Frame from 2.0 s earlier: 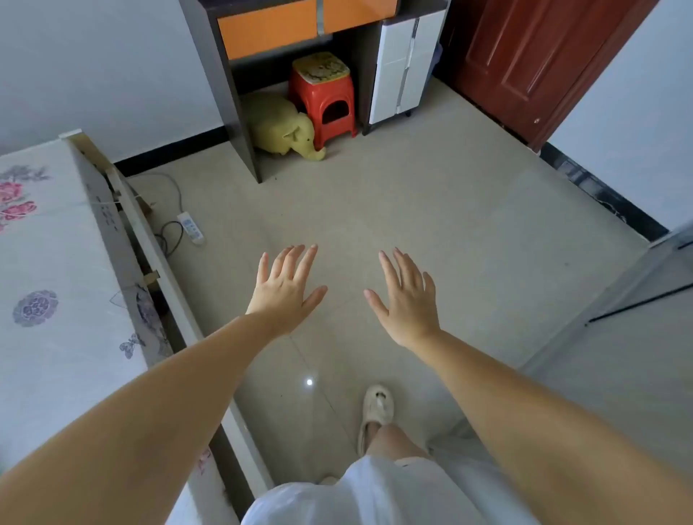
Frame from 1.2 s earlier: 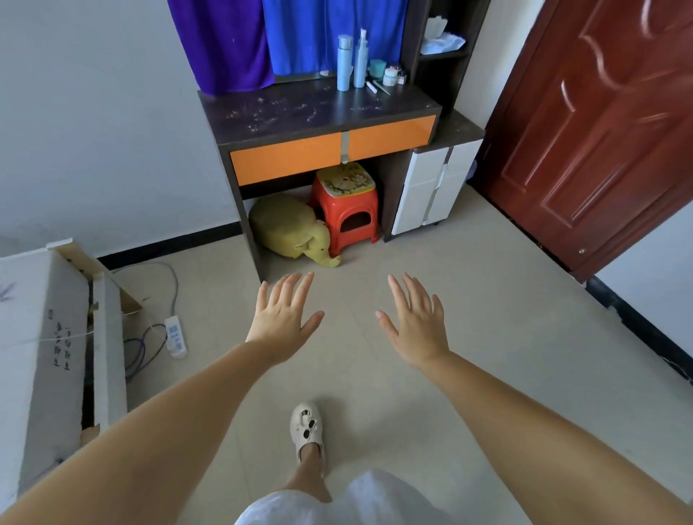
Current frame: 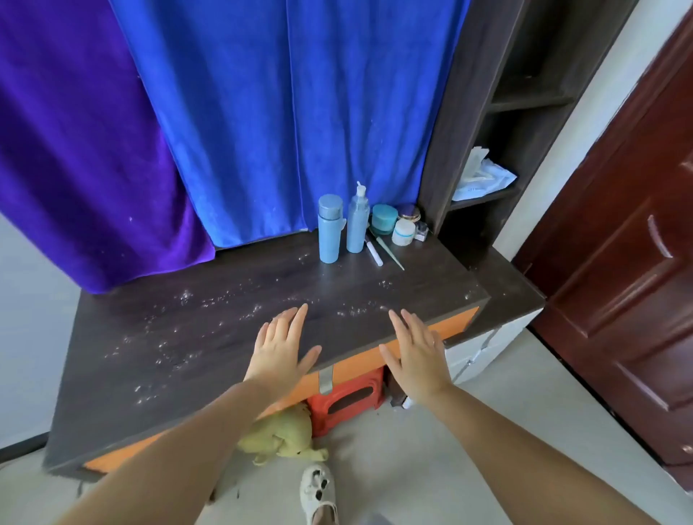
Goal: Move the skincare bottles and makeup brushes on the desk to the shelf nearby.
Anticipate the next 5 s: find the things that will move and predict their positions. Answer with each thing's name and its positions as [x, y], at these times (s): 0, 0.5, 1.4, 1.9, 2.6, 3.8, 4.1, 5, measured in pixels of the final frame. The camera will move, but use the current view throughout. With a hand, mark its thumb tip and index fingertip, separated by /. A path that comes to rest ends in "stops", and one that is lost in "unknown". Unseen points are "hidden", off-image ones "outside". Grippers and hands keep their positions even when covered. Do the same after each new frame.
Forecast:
light blue capped bottle: [330, 229] [330, 229] [356, 196] [526, 95] [535, 41] [520, 41] [521, 47] [521, 47]
light blue pump bottle: [357, 221] [357, 221] [398, 181] [581, 93] [562, 44] [540, 42] stops
left hand: [317, 345]/[301, 305] [339, 253]/[311, 224] [375, 206]/[356, 200] [547, 107]/[536, 87] [558, 43]/[537, 27] [532, 55]/[514, 38] [540, 60]/[524, 36] [414, 224]/[397, 216]
right hand: [383, 343]/[391, 311] [362, 250]/[377, 227] [389, 198]/[398, 186] [569, 105]/[581, 91] [558, 49]/[569, 42] [540, 55]/[556, 38] [548, 65]/[565, 46] [418, 236]/[420, 224]

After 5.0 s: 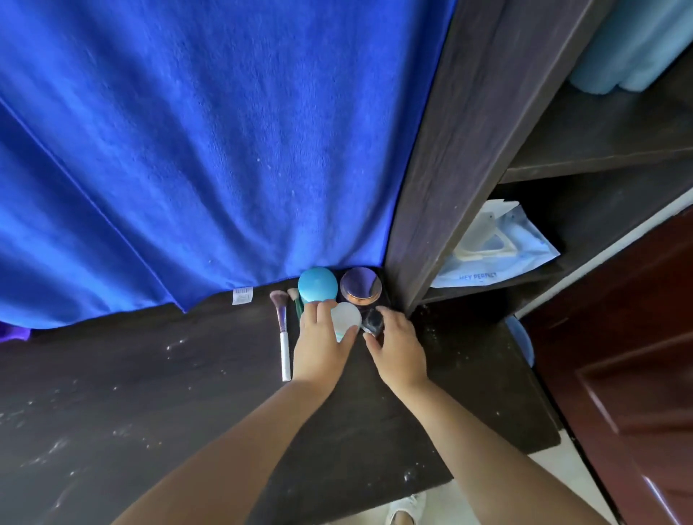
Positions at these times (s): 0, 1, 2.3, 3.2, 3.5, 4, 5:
small white cream jar: [345, 320] [558, 264] [657, 77] stops
small black-capped glass bottle: [372, 322] [615, 240] [676, 85] stops
teal cream jar: [317, 287] [317, 287] [317, 287] [321, 287] [313, 291] [492, 261] [574, 59]
jar with rose-gold lid: [361, 287] [361, 287] hidden [355, 287] [363, 299] [591, 241] [627, 115]
left hand: [353, 322]/[333, 299] [584, 308]/[586, 244] [610, 222]/[611, 197] [336, 304]/[310, 266] [334, 307]/[306, 262] [527, 322]/[509, 198] [617, 68]/outside
right hand: [366, 331]/[377, 306] [599, 259]/[621, 218] [652, 185]/[626, 174] [346, 309]/[359, 276] [352, 321]/[367, 283] [550, 288]/[630, 213] [627, 142]/[671, 76]

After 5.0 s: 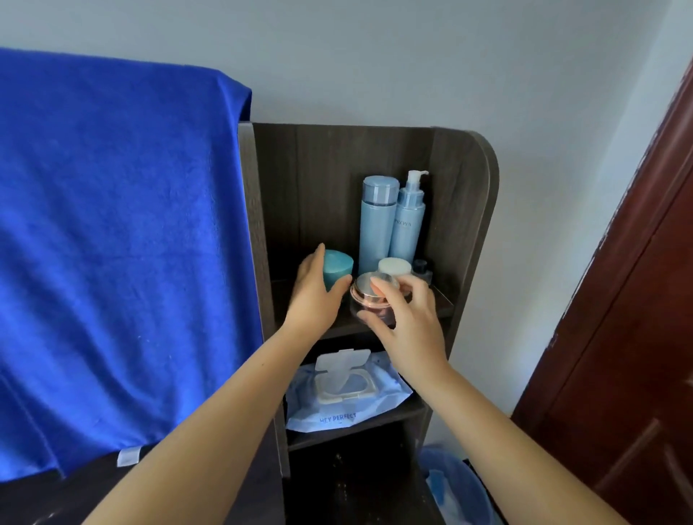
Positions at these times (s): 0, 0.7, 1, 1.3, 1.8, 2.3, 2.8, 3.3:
white-handled makeup brush: [115, 500] [115, 500] [115, 500] [115, 500] [151, 484] [157, 435] [313, 279] [286, 289]
green-handled makeup brush: outside outside outside outside [176, 501] [195, 428] [348, 290] [330, 314]
left hand: [346, 276]/[320, 240] [337, 274]/[317, 237] [289, 358]/[303, 346] [126, 458]/[141, 445] [159, 503]/[144, 510] [166, 460]/[158, 473] [317, 303]/[315, 317] [298, 315]/[292, 298]
right hand: [362, 315]/[375, 279] [368, 309]/[394, 274] [334, 372]/[339, 353] [206, 461]/[213, 447] [176, 491]/[195, 487] [208, 450]/[219, 449] [344, 297]/[347, 293] [330, 293]/[326, 285]

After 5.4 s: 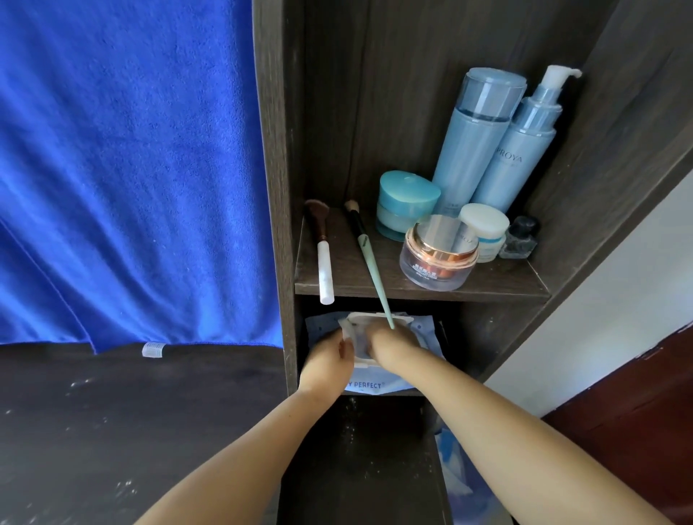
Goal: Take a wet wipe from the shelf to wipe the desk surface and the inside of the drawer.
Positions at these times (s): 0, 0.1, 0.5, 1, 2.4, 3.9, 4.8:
white wet wipe: [351, 333] [349, 336] [344, 336] [344, 337] [344, 334] [129, 518] outside
left hand: [346, 336]/[354, 346] [344, 337]/[352, 345] [341, 337]/[347, 346] [339, 339]/[346, 347] [339, 338]/[340, 346] [155, 462]/[141, 494] outside

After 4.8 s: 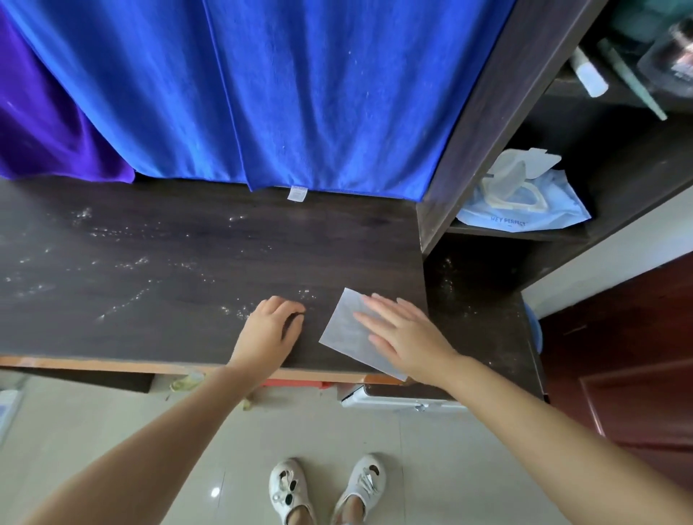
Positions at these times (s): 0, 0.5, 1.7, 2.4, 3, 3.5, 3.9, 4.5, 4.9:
white wet wipe: [363, 331] [352, 324] [335, 260] [280, 241] [311, 265] [343, 330] [145, 328] [151, 282] [258, 284]
left hand: [300, 316]/[301, 314] [245, 302]/[240, 285] [237, 298]/[238, 292] [226, 303]/[228, 288] [220, 296]/[222, 278] [92, 294]/[107, 279] [81, 287]/[93, 272] [51, 288]/[70, 278] [27, 289]/[44, 283]
right hand: [372, 334]/[360, 319] [319, 323]/[336, 298] [310, 252]/[318, 229] [251, 238]/[250, 215] [285, 258]/[288, 234] [320, 311]/[336, 293] [99, 342]/[101, 316] [121, 284]/[123, 257] [235, 270]/[244, 251]

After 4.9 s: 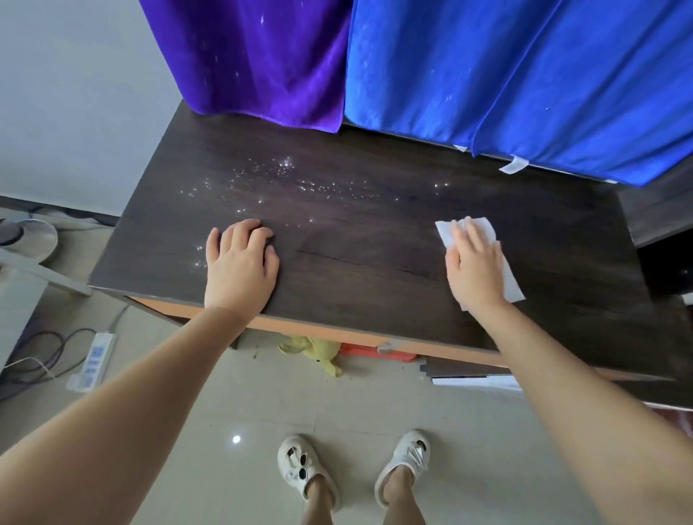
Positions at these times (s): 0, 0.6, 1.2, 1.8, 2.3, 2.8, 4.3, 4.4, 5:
white wet wipe: [480, 263] [477, 250] [366, 224] [264, 184] [396, 211] [191, 182] [243, 256] [328, 265] [372, 244]
left hand: [267, 245]/[266, 239] [264, 244]/[262, 239] [267, 243]/[261, 238] [228, 223]/[234, 210] [138, 196]/[147, 194] [106, 184]/[144, 190] [98, 203]/[140, 212] [97, 206]/[136, 211] [191, 235]/[203, 232]
right hand: [455, 246]/[456, 224] [454, 238]/[448, 220] [342, 237]/[322, 221] [233, 187]/[224, 158] [379, 183]/[400, 177] [153, 188]/[151, 164] [207, 264]/[208, 241] [296, 255]/[308, 237] [343, 232]/[348, 216]

